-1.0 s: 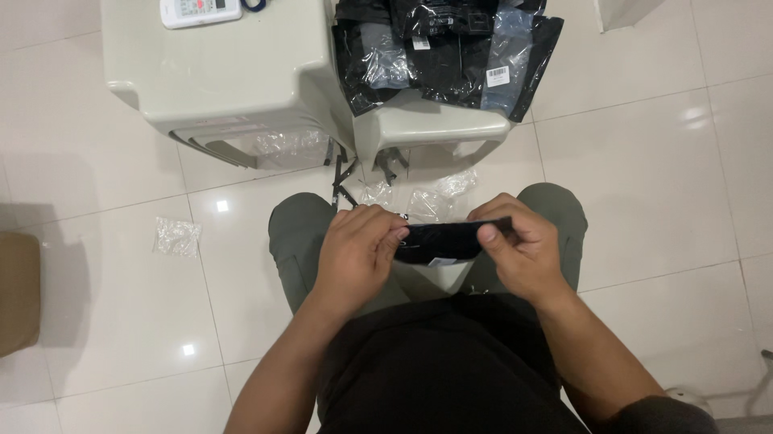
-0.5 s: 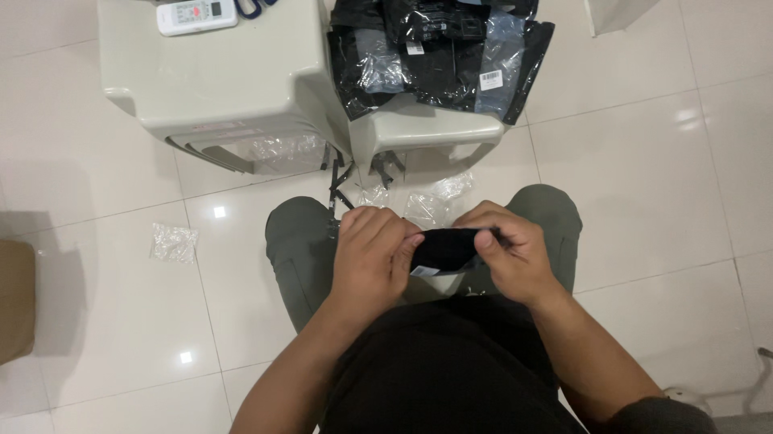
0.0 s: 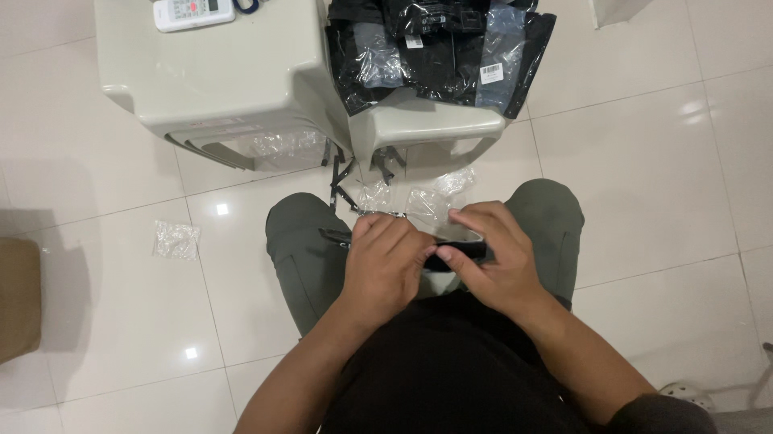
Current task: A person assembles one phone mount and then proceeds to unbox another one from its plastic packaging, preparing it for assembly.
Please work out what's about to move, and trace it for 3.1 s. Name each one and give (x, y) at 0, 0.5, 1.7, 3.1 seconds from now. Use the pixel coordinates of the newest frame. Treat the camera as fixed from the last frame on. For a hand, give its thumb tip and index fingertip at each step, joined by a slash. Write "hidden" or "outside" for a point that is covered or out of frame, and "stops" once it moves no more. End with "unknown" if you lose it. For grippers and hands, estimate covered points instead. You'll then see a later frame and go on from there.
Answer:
black plastic pouch: (432, 252) (423, 229) (425, 229) (388, 240)
left hand: (437, 251)/(434, 252) (420, 245)/(419, 246) (407, 239)/(415, 236) (350, 234)/(316, 221)
right hand: (440, 252)/(452, 225) (449, 239)/(454, 237) (448, 240)/(445, 242) (443, 255)/(458, 248)

